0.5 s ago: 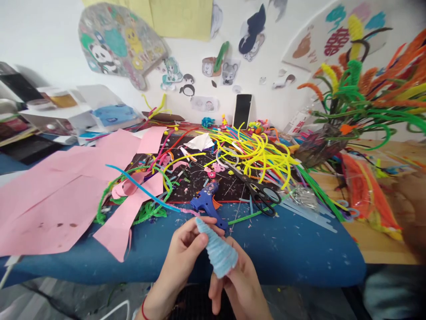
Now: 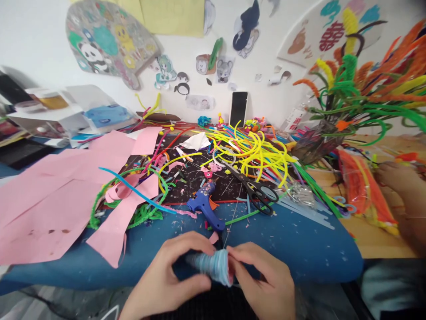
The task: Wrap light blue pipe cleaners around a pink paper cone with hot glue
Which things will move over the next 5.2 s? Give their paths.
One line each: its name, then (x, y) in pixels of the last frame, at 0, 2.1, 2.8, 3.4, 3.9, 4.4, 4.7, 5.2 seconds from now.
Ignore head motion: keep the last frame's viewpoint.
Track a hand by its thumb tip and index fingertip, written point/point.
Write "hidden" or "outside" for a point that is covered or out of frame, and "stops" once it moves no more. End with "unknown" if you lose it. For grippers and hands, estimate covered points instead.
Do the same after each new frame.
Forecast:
pink paper cone wrapped in light blue pipe cleaners: (213, 265) hidden (197, 272) (192, 263) (205, 268) (197, 256) (201, 241) (204, 244)
right hand: (228, 254)/(224, 265) (245, 304)/(246, 316) (250, 286)/(255, 294) (208, 287)/(201, 263) (211, 268)/(213, 286) (236, 233)/(228, 240) (214, 228)/(210, 228) (206, 251)/(209, 258)

